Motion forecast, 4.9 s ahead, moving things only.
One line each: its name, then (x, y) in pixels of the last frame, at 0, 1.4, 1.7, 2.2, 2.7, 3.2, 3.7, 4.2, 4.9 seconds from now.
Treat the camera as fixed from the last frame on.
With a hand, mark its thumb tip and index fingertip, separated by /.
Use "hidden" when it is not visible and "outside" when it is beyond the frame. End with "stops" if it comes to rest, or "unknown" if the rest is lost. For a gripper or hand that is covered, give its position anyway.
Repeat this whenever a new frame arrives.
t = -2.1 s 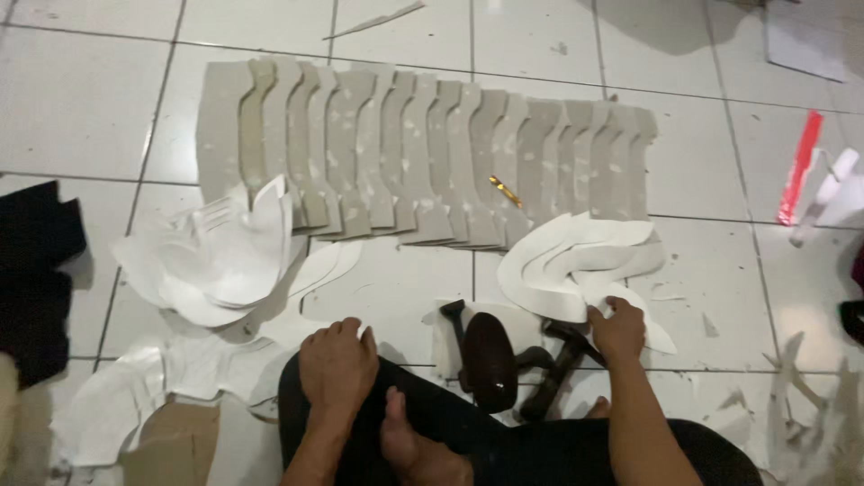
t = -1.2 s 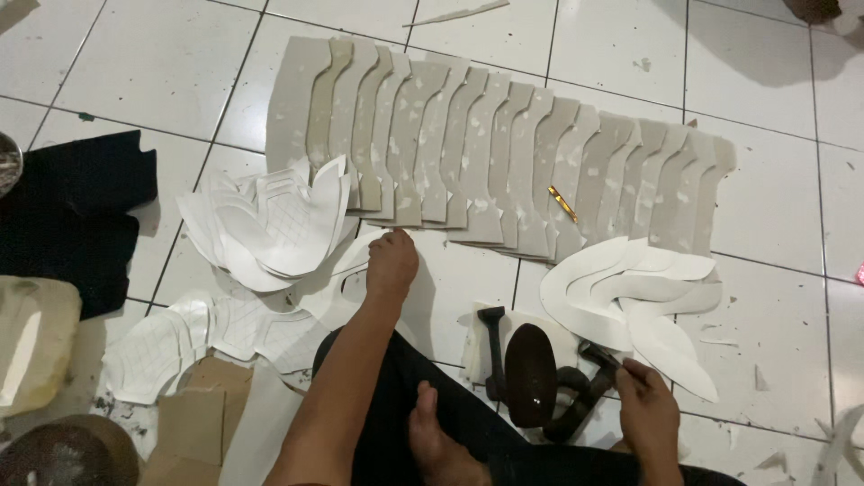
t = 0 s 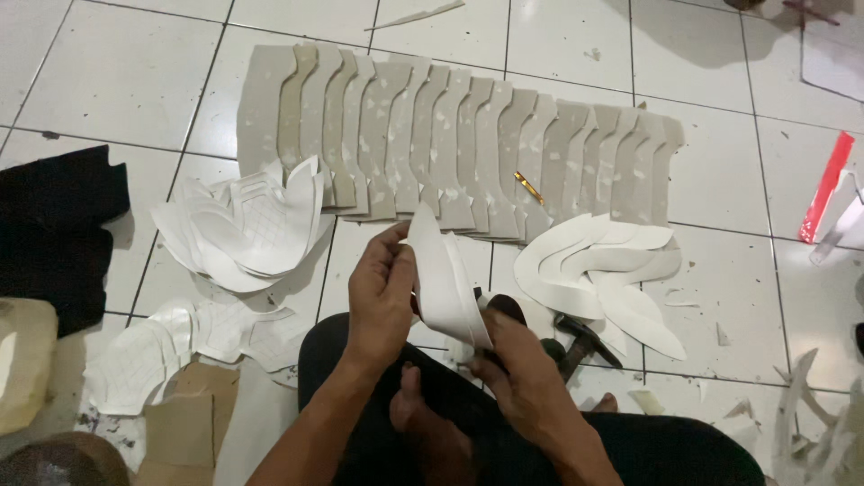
white U-shaped leather strip: (452, 297) (527, 348) (511, 362) (519, 378) (576, 398) (576, 402) (560, 404) (525, 379) (512, 395)
white U-shaped leather strip: (440, 281) (467, 290) (469, 292) (410, 264) (323, 240) (400, 238) stops
left hand: (406, 252)/(414, 227) (425, 305)/(426, 308) (482, 324)/(481, 315) (401, 267)/(398, 287) (304, 233)/(311, 249) (393, 304)/(388, 289) (485, 347)/(467, 340) (487, 340)/(487, 318) (464, 352)/(463, 326)
right hand: (476, 365)/(478, 310) (560, 337)/(552, 315) (537, 349)/(525, 346) (562, 367)/(551, 346) (617, 370)/(601, 375) (603, 390)/(607, 361) (585, 389)/(587, 356) (550, 379)/(547, 344) (537, 382)/(542, 347)

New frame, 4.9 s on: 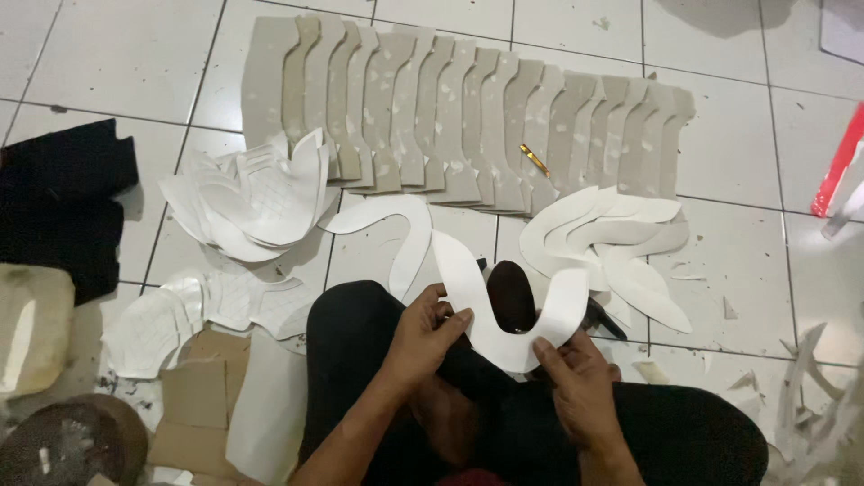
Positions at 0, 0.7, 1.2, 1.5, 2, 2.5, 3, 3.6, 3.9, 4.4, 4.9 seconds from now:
white U-shaped leather strip: (513, 351) (594, 393) (609, 408) (633, 438) (665, 467) (682, 480) (671, 471) (669, 407) (607, 339) (513, 355) (510, 352)
white quilted shoe panel: (281, 308) (263, 301) (266, 282) (399, 286) (490, 301) (519, 289) (519, 287) (526, 283) stops
left hand: (467, 313)/(465, 290) (276, 314)/(230, 308) (240, 284)/(230, 286) (368, 261)/(362, 247) (457, 261)/(463, 253) (501, 256)/(496, 241) (491, 296)/(483, 264) (524, 344)/(523, 364) (573, 349)/(582, 308) (490, 351)/(486, 330) (489, 346)/(489, 326)
right hand: (539, 343)/(545, 310) (624, 366)/(619, 347) (638, 377)/(633, 358) (662, 393)/(653, 375) (698, 422)/(683, 409) (722, 441)/(706, 416) (705, 431)/(693, 405) (699, 386)/(716, 351) (619, 358)/(627, 338) (536, 351)/(540, 333) (530, 351)/(530, 331)

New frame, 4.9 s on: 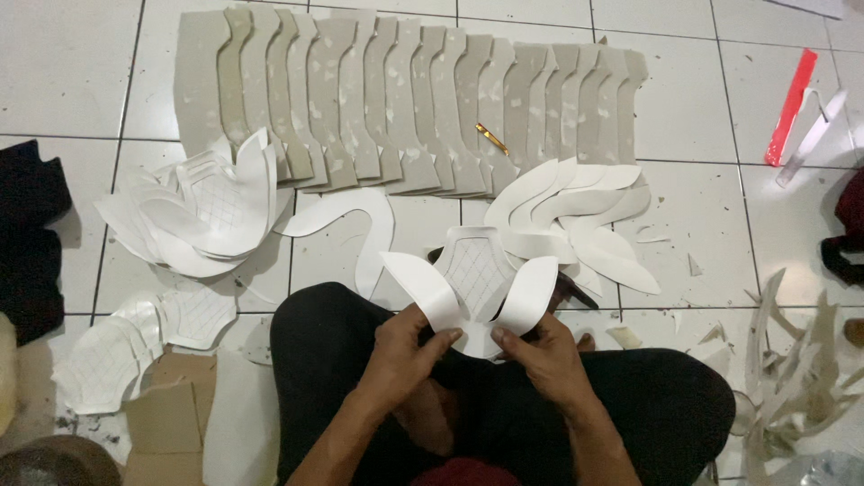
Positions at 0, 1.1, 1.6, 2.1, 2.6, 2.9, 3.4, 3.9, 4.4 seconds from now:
white U-shaped leather strip: (477, 337) (475, 335) (476, 334) (476, 334) (475, 332) (476, 332) (475, 326) (491, 323) (497, 316)
left hand: (454, 334)/(452, 314) (454, 334)/(451, 308) (454, 332)/(447, 312) (456, 332)/(449, 310) (455, 331)/(450, 312) (455, 330)/(446, 309) (475, 349)/(486, 326) (484, 348)/(489, 322) (484, 345)/(492, 314)
right hand: (497, 334)/(496, 313) (496, 324)/(495, 311) (497, 322)/(498, 313) (498, 321)/(498, 314) (495, 321)/(496, 309) (494, 320)/(499, 311) (495, 319)/(502, 323) (520, 322)/(529, 317) (514, 293)/(519, 288)

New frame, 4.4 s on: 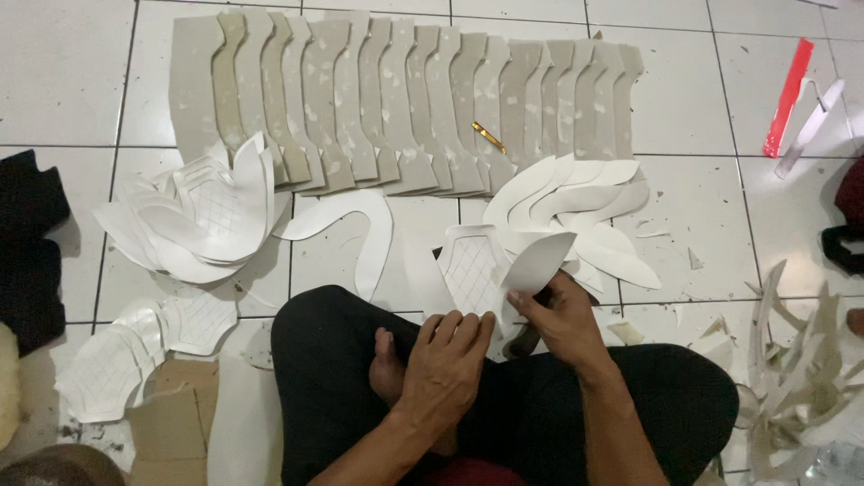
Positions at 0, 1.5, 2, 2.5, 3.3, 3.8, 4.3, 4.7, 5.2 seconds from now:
white U-shaped leather strip: (497, 316) (497, 314) (493, 313) (483, 318) (486, 308) (487, 308) (487, 308) (479, 309) (462, 303)
white quilted shoe panel: (473, 267) (473, 267) (473, 267) (482, 260) (486, 256) stops
left hand: (484, 345)/(491, 313) (483, 338)/(498, 299) (497, 331)/(499, 304) (444, 295)/(409, 267) (447, 277)/(433, 267) (441, 276)/(435, 267) (443, 270)/(430, 281) (443, 269)/(423, 285) (447, 271)/(436, 272)
right hand: (513, 292)/(518, 287) (512, 283)/(519, 252) (507, 267)/(522, 289) (543, 267)/(576, 250) (470, 341)/(470, 302) (469, 339)/(470, 301) (469, 342)/(470, 301) (454, 337)/(461, 284) (436, 318)/(449, 262)

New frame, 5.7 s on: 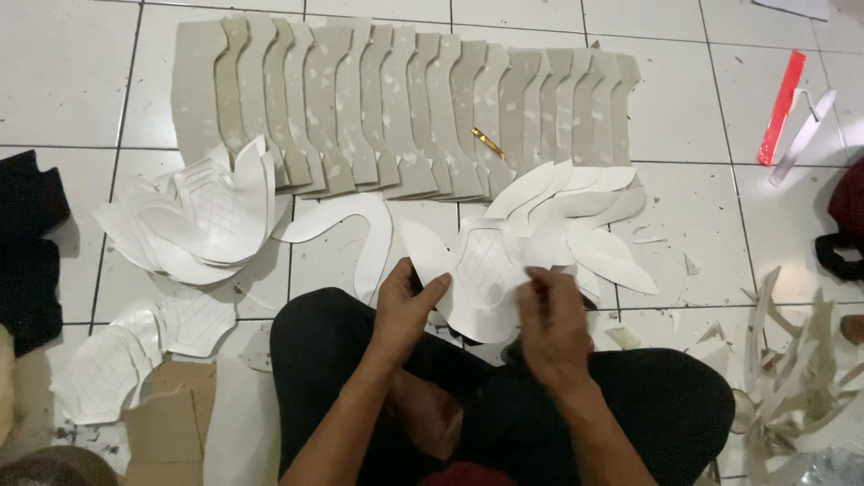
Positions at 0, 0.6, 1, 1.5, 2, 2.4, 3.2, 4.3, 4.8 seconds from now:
white U-shaped leather strip: (483, 324) (486, 324) (468, 335) (462, 338) (474, 333) (484, 315) (487, 323) (392, 274) (219, 239)
white quilted shoe panel: (486, 265) (485, 266) (462, 274) (454, 276) (465, 272) (485, 259) (490, 263) (399, 213) (214, 195)
dark cobbler's hammer: (554, 303) (554, 305) (588, 290) (551, 289) (543, 293) (531, 337) (523, 311) (605, 297) (569, 303)
left hand: (450, 274)/(441, 270) (458, 276)/(441, 264) (437, 293)/(421, 278) (426, 301)/(417, 280) (439, 293)/(429, 269) (453, 275)/(449, 266) (451, 293)/(450, 291) (322, 231)/(319, 229) (281, 277)/(299, 300)
right hand: (523, 286)/(528, 268) (541, 313)/(563, 306) (567, 318)/(589, 305) (539, 324)/(559, 292) (534, 333)/(552, 296) (521, 369)/(531, 349) (510, 356)/(509, 333) (597, 303)/(590, 313) (571, 300)/(563, 305)

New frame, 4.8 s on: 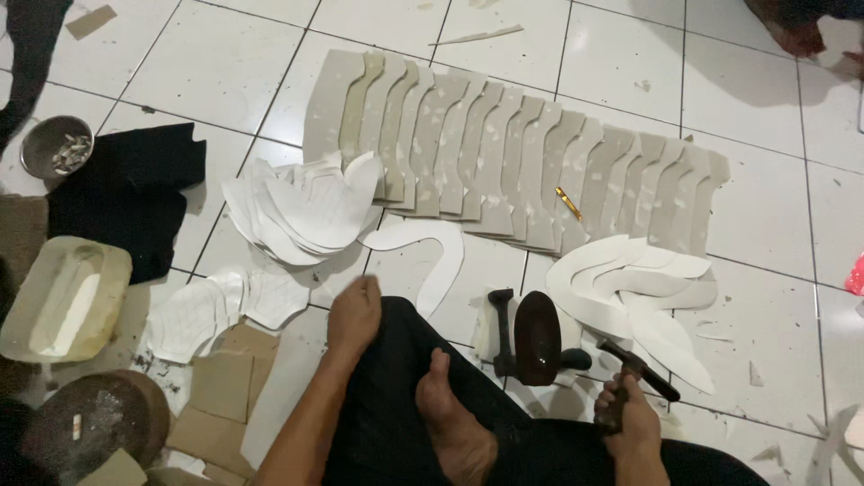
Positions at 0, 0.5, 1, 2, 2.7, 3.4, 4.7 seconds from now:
white U-shaped leather strip: (443, 232) (443, 232) (443, 232) (443, 232) (443, 232) (449, 236) (536, 262)
dark cobbler's hammer: (628, 377) (610, 375) (590, 393) (602, 402) (624, 344) stops
left hand: (371, 278)/(378, 303) (422, 307)/(413, 306) (422, 311)/(412, 309) (427, 317)/(419, 317) (461, 278)/(455, 286) (459, 279)/(444, 266) (520, 304)/(526, 271)
right hand: (628, 374)/(619, 377) (614, 367)/(594, 371) (588, 376)/(591, 368) (576, 378)/(599, 363) (593, 374)/(606, 367) (612, 380)/(629, 370) (612, 340)/(603, 321)

